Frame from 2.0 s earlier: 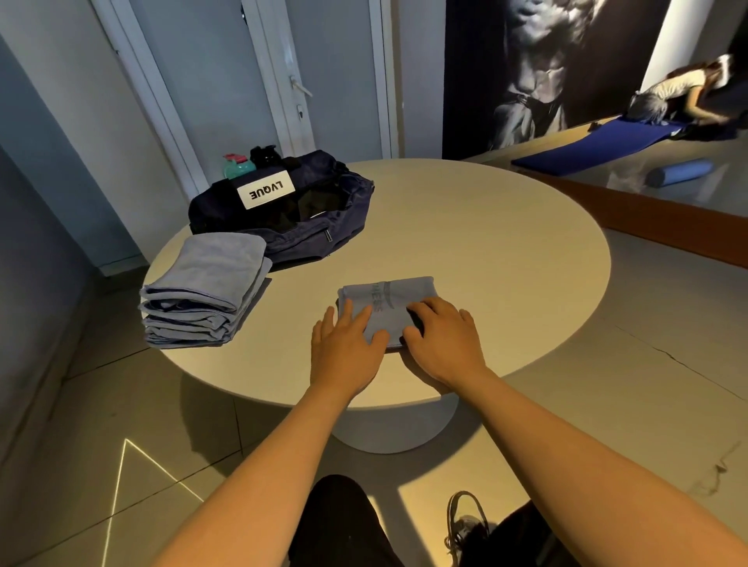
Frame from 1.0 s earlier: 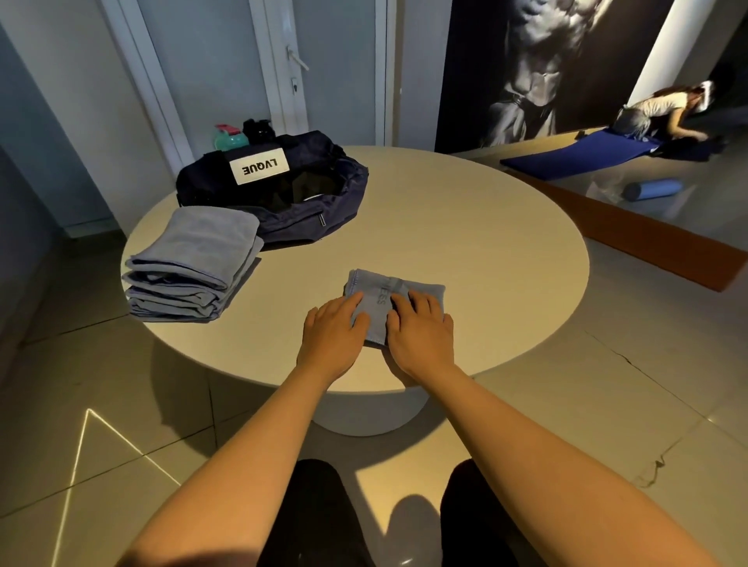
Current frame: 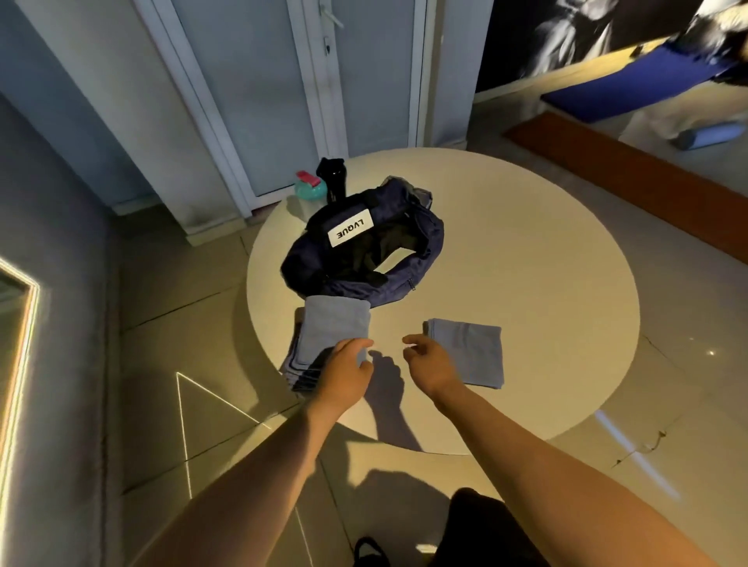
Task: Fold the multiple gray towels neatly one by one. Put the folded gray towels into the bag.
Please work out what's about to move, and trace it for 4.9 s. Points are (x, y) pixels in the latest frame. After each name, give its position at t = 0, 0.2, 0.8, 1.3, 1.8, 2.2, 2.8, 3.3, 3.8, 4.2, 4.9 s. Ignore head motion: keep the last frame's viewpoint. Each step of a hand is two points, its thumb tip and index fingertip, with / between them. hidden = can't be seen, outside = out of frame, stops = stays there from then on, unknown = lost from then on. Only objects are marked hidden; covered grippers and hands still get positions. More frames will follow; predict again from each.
folded gray towel: (331, 331) (331, 331) (330, 338) (331, 295) (351, 259) (354, 262) (364, 239) (350, 261) (390, 267) (384, 274) (379, 277)
navy LVQUE duffel bag: (366, 246) (366, 246) (366, 246) (366, 246) (366, 246) (357, 246) (346, 230) (355, 239) (356, 241) (355, 237) (358, 234)
left hand: (367, 359)/(372, 344) (335, 348)/(340, 332) (328, 319)/(333, 292) (330, 275)/(329, 272) (347, 238)/(359, 236) (339, 254)/(356, 230) (348, 212)/(370, 193) (355, 229)/(375, 216) (360, 238)/(377, 222) (393, 241)/(406, 241) (406, 253)/(419, 249)
right hand: (411, 352)/(404, 343) (379, 344)/(371, 332) (350, 325)/(362, 306) (346, 265)/(341, 258) (362, 245)/(371, 234) (368, 258)/(371, 255) (375, 243)/(387, 236) (360, 249)/(369, 249) (404, 269)/(416, 267) (398, 276)/(414, 268) (390, 274)/(411, 267)

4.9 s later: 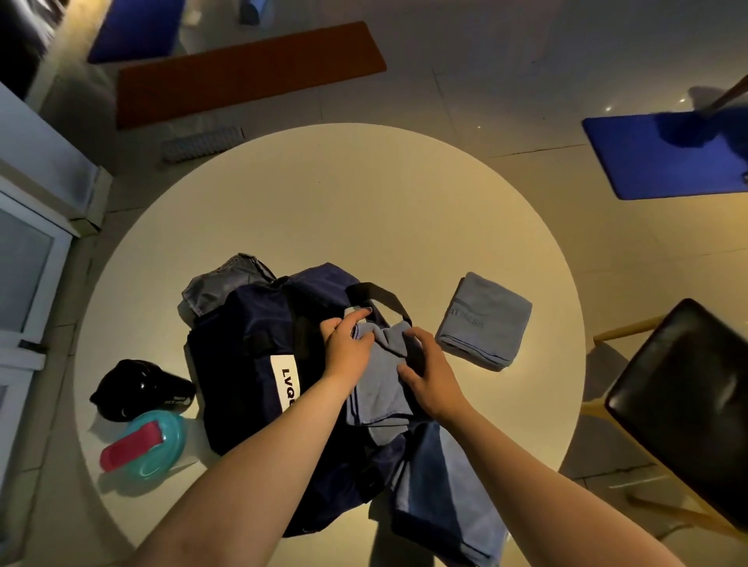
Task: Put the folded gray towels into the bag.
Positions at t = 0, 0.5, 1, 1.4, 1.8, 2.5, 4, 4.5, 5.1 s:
folded gray towel: (383, 380) (404, 376) (350, 385) (331, 383) (303, 338) (288, 331) (290, 345) stops
folded gray towel: (450, 491) (450, 491) (450, 491) (450, 491) (450, 491) (450, 491) (448, 482) (446, 461) (317, 372)
navy LVQUE duffel bag: (302, 386) (306, 386) (304, 394) (302, 397) (299, 397) (300, 392) (283, 373) (283, 373) (296, 389)
left hand: (369, 331)/(369, 311) (389, 328)/(391, 303) (302, 341)/(306, 320) (257, 364)/(261, 322) (235, 363)/(261, 336) (254, 355)/(255, 318) (418, 435)/(413, 406) (422, 447)/(419, 436) (278, 424)/(264, 377)
right hand: (400, 366)/(403, 334) (420, 360)/(407, 328) (368, 363)/(353, 350) (350, 360)/(329, 341) (286, 349)/(311, 319) (284, 338)/(301, 299) (442, 426)/(445, 406) (445, 447)/(447, 440) (332, 361)/(336, 351)

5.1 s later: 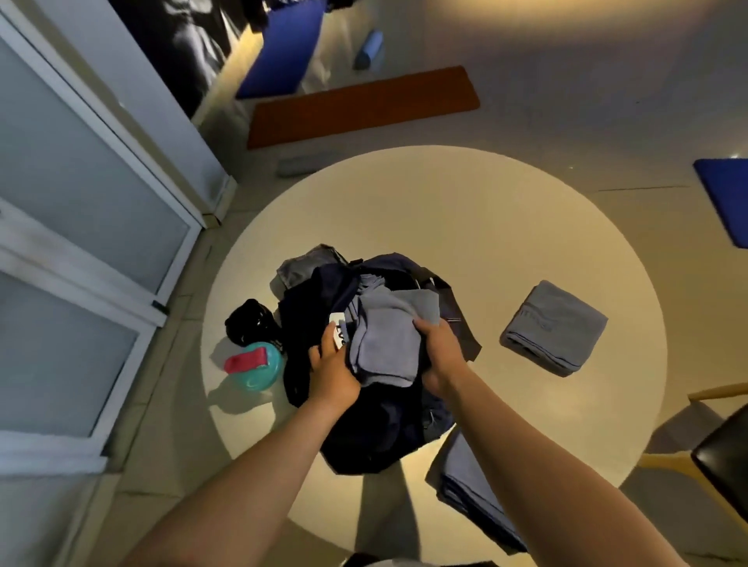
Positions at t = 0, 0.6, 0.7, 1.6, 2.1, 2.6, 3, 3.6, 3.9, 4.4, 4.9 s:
folded gray towel: (392, 336) (383, 344) (373, 348) (370, 349) (373, 349) (398, 347) (402, 346) (380, 342) (373, 345) (379, 355) (419, 381)
folded gray towel: (479, 482) (479, 482) (479, 482) (479, 482) (479, 482) (479, 482) (479, 482) (479, 482) (479, 482) (479, 482) (508, 477)
left hand: (356, 367)/(350, 329) (337, 373)/(352, 344) (344, 373)/(360, 347) (354, 369)/(366, 334) (379, 356)/(390, 337) (405, 378)/(417, 349) (423, 384)/(424, 357) (352, 378)/(357, 345) (343, 376)/(363, 351) (384, 372)/(403, 359) (482, 446)/(483, 411)
right hand: (408, 321)/(411, 318) (406, 353)/(431, 330) (388, 359)/(414, 326) (367, 384)/(382, 362) (400, 379)/(423, 334) (444, 378)/(441, 341) (456, 378)/(445, 342) (370, 390)/(367, 362) (369, 385)/(363, 355) (417, 375)/(405, 366) (498, 459)/(514, 426)

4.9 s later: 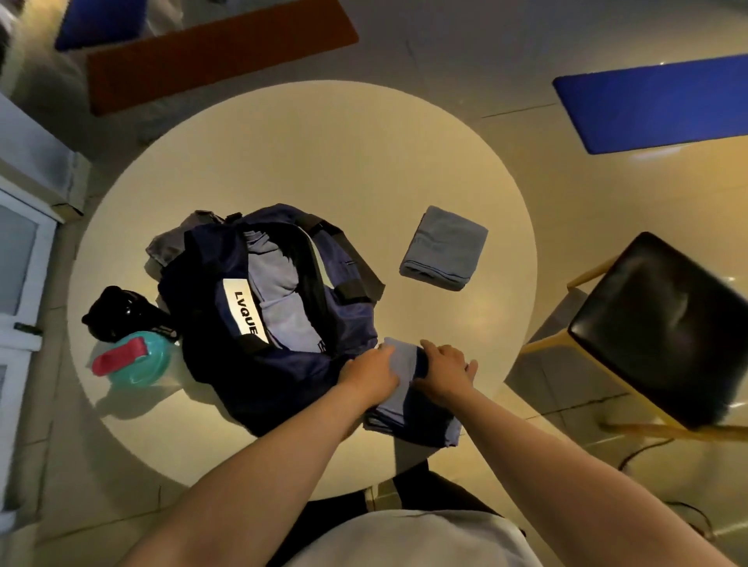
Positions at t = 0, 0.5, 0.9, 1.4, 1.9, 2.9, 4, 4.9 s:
folded gray towel: (414, 389) (402, 350) (332, 305) (257, 284) (265, 244) (269, 264) (282, 286) (273, 269)
left hand: (393, 371)/(391, 339) (384, 314)/(370, 295) (322, 282)/(304, 274) (243, 270)/(221, 251) (248, 267)/(245, 225) (233, 271)/(228, 228) (290, 262)/(281, 241) (300, 277)/(303, 270)
right hand: (411, 378)/(422, 345) (400, 322)/(398, 318) (338, 281)/(333, 279) (274, 283)/(273, 261) (261, 247)/(270, 231) (242, 238)/(241, 241) (327, 243)/(314, 211) (323, 268)/(320, 259)

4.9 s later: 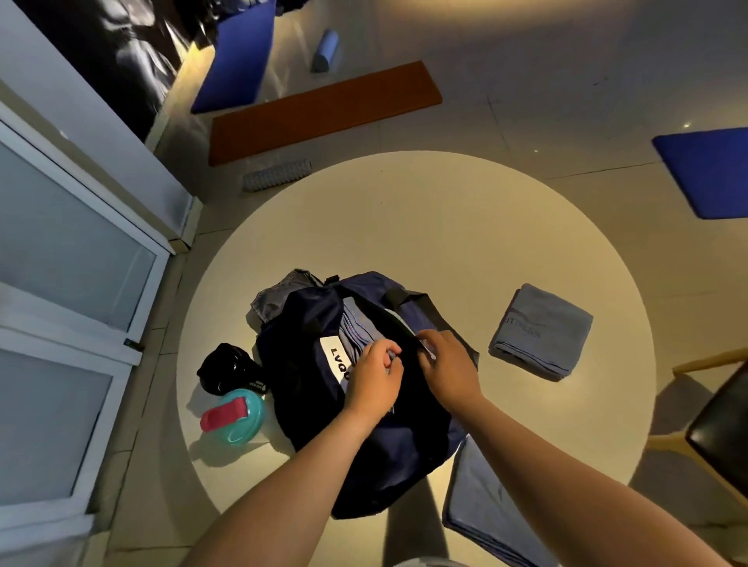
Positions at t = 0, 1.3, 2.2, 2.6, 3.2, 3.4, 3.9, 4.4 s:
folded gray towel: (496, 504) (496, 493) (374, 393) (401, 391) (401, 391) (404, 389) (397, 388) (388, 381)
left hand: (396, 359)/(400, 352) (487, 475)/(508, 462) (334, 375)/(355, 365) (395, 350)/(415, 354) (414, 397)/(397, 370) (412, 397)/(403, 355) (397, 397)/(380, 383) (381, 432)/(381, 403)
right hand: (419, 351)/(415, 340) (535, 490)/(545, 466) (431, 395)/(441, 376) (454, 395)/(452, 373) (440, 409)/(435, 386) (446, 413)/(434, 380) (420, 405)/(419, 382) (397, 413)/(393, 379)

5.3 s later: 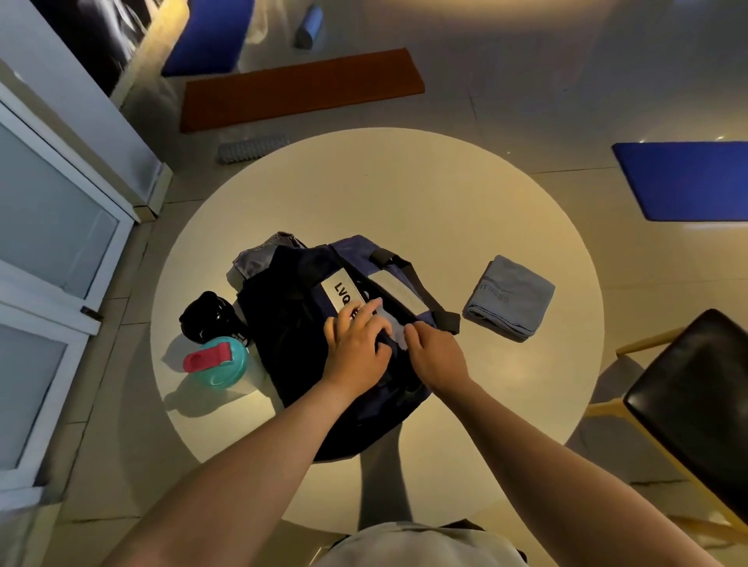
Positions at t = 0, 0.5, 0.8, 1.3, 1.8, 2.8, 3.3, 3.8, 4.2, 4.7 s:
folded gray towel: (510, 298) (510, 298) (510, 298) (513, 293) (497, 302) (361, 305) (349, 303) (346, 305) (383, 301) (375, 299)
navy LVQUE duffel bag: (341, 343) (343, 340) (346, 336) (342, 326) (342, 326) (342, 326) (345, 339) stops
left hand: (380, 344)/(385, 339) (394, 330)/(391, 304) (390, 327)/(388, 325) (477, 298)/(482, 289) (486, 315)/(487, 315) (357, 300)/(331, 275) (336, 296)/(341, 278) (336, 302)/(333, 277) (374, 289)/(382, 275) (380, 276)/(355, 254)
right hand: (409, 328)/(410, 344) (431, 345)/(423, 320) (433, 329)/(422, 314) (490, 305)/(484, 301) (504, 317)/(497, 316) (376, 293)/(380, 270) (412, 297)/(410, 273) (404, 314)/(395, 290) (422, 281)/(417, 263) (420, 293)/(399, 275)

